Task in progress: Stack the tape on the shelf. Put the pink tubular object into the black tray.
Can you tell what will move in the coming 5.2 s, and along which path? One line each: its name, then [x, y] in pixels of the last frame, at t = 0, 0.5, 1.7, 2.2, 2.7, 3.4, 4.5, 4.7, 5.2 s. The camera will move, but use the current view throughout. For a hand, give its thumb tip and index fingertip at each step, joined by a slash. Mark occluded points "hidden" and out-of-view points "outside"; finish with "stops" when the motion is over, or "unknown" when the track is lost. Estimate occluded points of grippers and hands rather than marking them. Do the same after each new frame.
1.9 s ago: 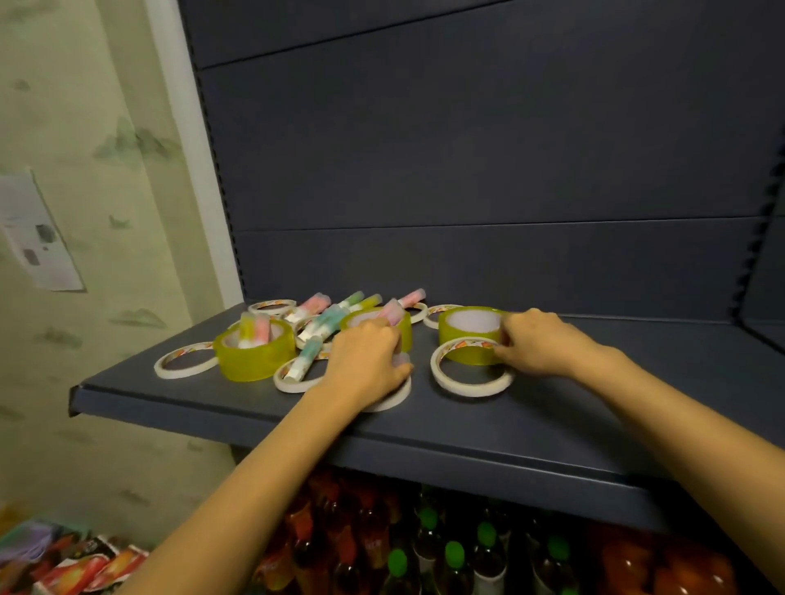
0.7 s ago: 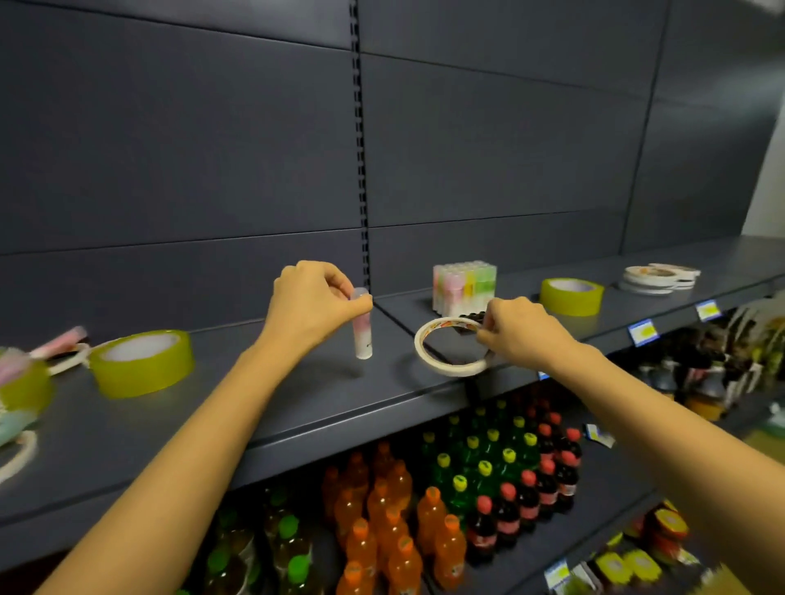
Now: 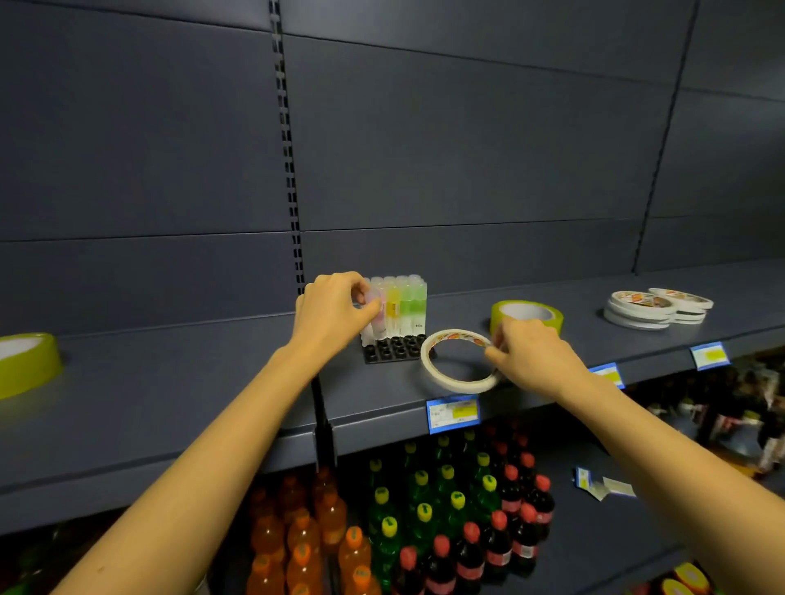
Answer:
thin white tape roll: [460, 361] [473, 324] [637, 296] stops
pink glue tube: [372, 315] [404, 311] [462, 305] hidden hidden hidden hidden hidden hidden
wide yellow tape roll: [17, 364] [17, 364] [17, 364] [17, 364] [17, 364] [17, 364] [1, 335] [1, 344] [151, 364]
left hand: [378, 295]/[371, 296] [392, 288]/[377, 298] [555, 278]/[532, 276] [482, 320]/[460, 332] [222, 463]/[181, 482] outside outside outside outside
right hand: [485, 341]/[496, 340] [492, 305]/[499, 306] [646, 287]/[654, 289] [548, 304]/[524, 287] [327, 392]/[305, 375] [22, 412]/[32, 400] [15, 308]/[56, 319] [14, 315]/[56, 331] [174, 336]/[201, 356]

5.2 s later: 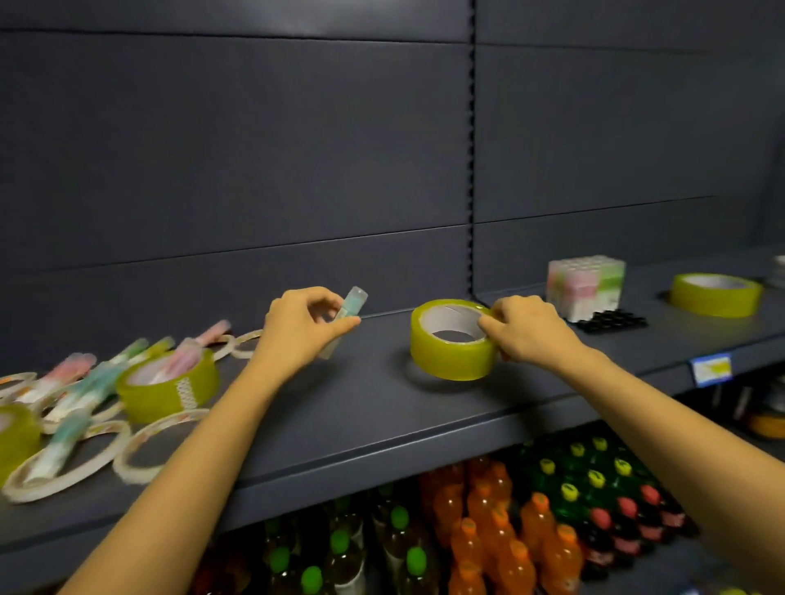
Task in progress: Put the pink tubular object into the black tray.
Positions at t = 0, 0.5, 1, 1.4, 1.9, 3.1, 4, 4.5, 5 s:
wide yellow tape roll: [454, 339] [677, 326] [729, 312] [707, 290] [682, 269] [722, 263] [714, 270] stops
teal green glue tube: [343, 320] [585, 304] [640, 282] [627, 285] [631, 284] hidden hidden hidden hidden
left hand: [359, 318]/[348, 310] [588, 295]/[573, 284] [637, 276]/[627, 266] [624, 273]/[608, 262] [621, 265]/[604, 259] [681, 239]/[656, 242] [695, 360]/[667, 372] [516, 483]/[481, 512] [234, 519]/[204, 554]
right hand: [480, 312]/[496, 330] [707, 303]/[725, 323] [759, 293]/[766, 309] [730, 273]/[732, 288] [701, 250]/[694, 263] [739, 244]/[736, 261] [698, 319]/[661, 307] [520, 387]/[479, 373] [301, 390]/[278, 380]

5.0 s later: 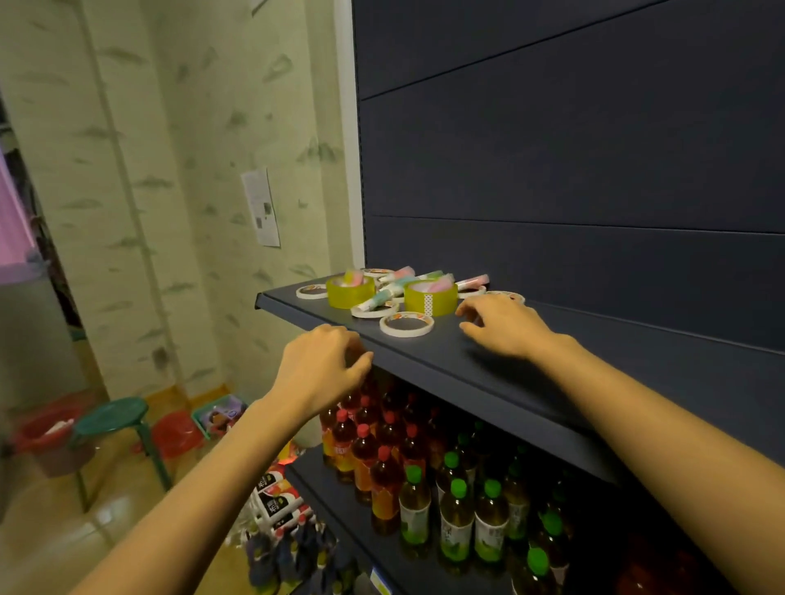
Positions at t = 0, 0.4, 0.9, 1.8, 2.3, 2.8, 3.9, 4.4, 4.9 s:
pink glue tube: hidden hidden hidden [454, 245] [638, 299] outside outside outside outside
pink glue tube: [439, 285] [439, 285] [431, 285] [525, 283] outside outside outside outside outside
left hand: [373, 345]/[361, 353] [381, 285]/[375, 289] [410, 264]/[409, 266] [467, 238]/[462, 231] [657, 289]/[647, 272] outside outside outside [575, 356]/[558, 350]
right hand: [459, 321]/[455, 310] [443, 274]/[458, 276] [431, 273]/[450, 280] [533, 272]/[551, 268] outside outside outside outside [742, 369]/[726, 351]

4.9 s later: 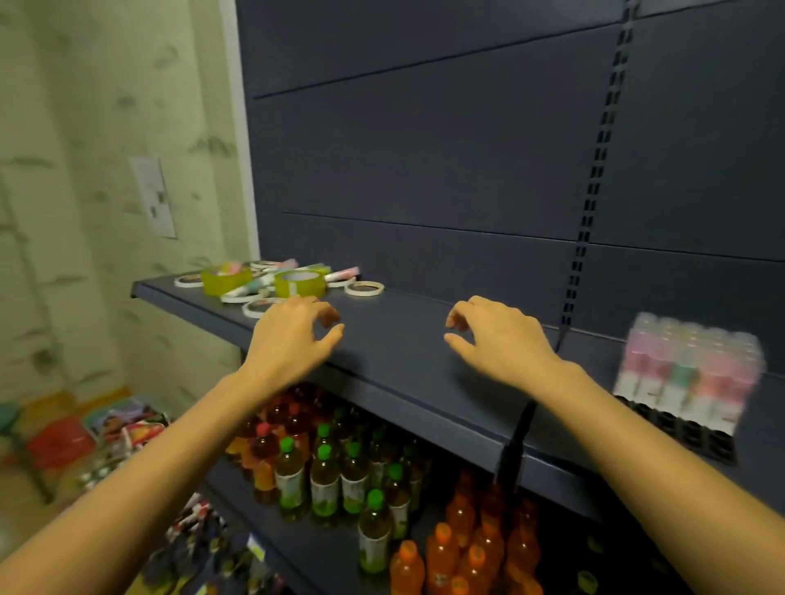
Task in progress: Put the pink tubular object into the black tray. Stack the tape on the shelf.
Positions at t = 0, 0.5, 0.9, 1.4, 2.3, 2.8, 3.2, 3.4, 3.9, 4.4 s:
thin white tape roll: [263, 308] [263, 308] [265, 306] [314, 274] [331, 285] [418, 361] [741, 556] outside hidden hidden
wide yellow tape roll with patterned tab: [300, 285] [300, 285] [300, 285] [300, 285] [322, 273] [401, 321] [564, 394] [714, 469] outside outside
left hand: [341, 319]/[338, 316] [200, 298]/[200, 301] [186, 292]/[189, 296] [253, 258]/[246, 270] [310, 254]/[302, 263] [391, 287]/[377, 293] [536, 339]/[504, 349] [674, 386]/[616, 390] outside outside
right hand: [440, 323]/[443, 313] [296, 295]/[305, 297] [273, 292]/[298, 299] [316, 260]/[334, 273] [355, 281]/[348, 303] [460, 358]/[455, 403] outside unknown

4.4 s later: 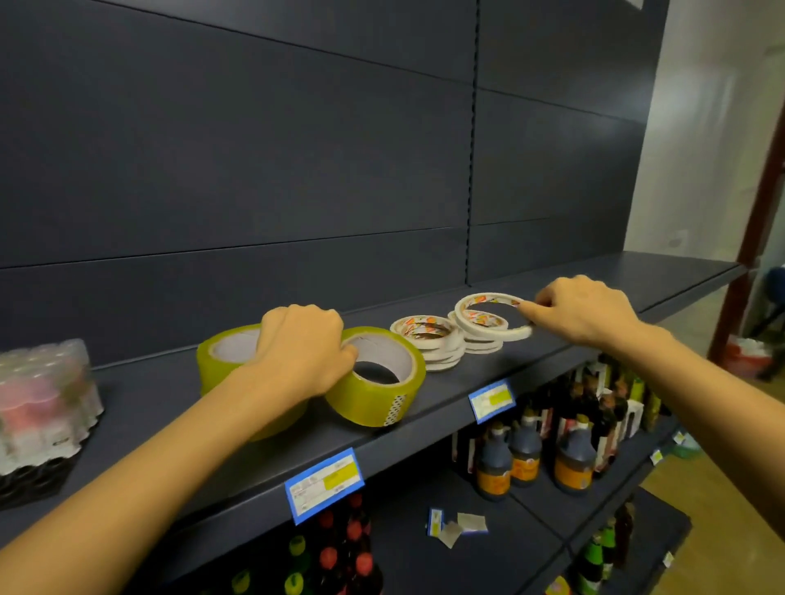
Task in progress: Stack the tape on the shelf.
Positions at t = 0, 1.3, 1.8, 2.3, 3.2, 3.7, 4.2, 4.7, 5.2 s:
thin white tape roll: [493, 315] [475, 319] stops
left hand: [354, 328]/[325, 337] [67, 447]/outside unknown
right hand: [509, 294]/[537, 319] [281, 345]/[256, 336] outside unknown

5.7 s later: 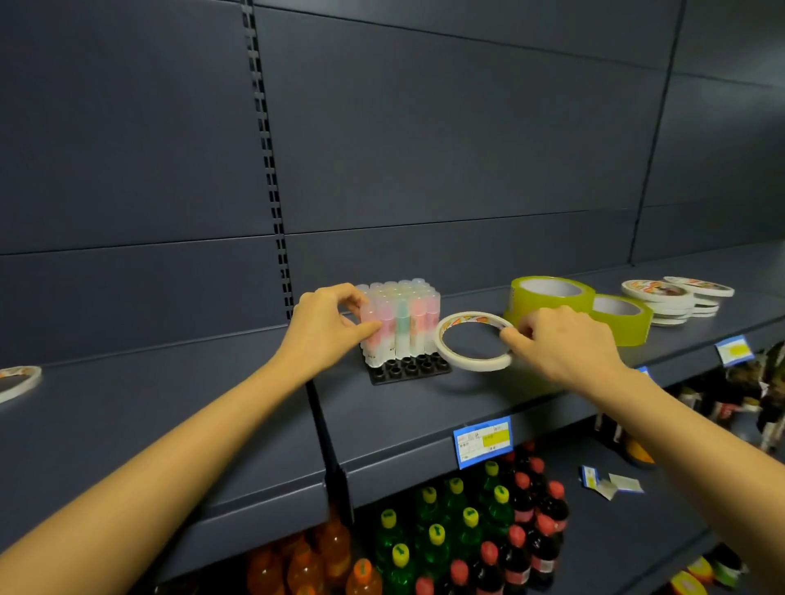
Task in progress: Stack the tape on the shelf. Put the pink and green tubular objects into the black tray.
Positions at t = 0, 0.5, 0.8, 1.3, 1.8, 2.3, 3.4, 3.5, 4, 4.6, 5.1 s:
thin white tape roll: [475, 341] [461, 304] [500, 283] [630, 265] [660, 284] stops
thin white tape roll: [12, 384] [12, 384] [12, 384] [12, 384] [12, 384] [12, 384] [12, 384] [12, 384] [12, 384] outside [212, 410]
left hand: [378, 324]/[368, 311] [391, 314]/[373, 300] [445, 269]/[420, 275] [563, 241]/[542, 240] [574, 253]/[551, 251] [436, 346]/[406, 346] outside outside outside outside [13, 382]/outside
right hand: [499, 314]/[523, 339] [482, 280]/[500, 298] [521, 261]/[542, 284] [649, 243]/[664, 265] [652, 253]/[671, 264] [509, 297]/[502, 303] outside outside outside [6, 381]/[39, 394] [224, 392]/[264, 415]

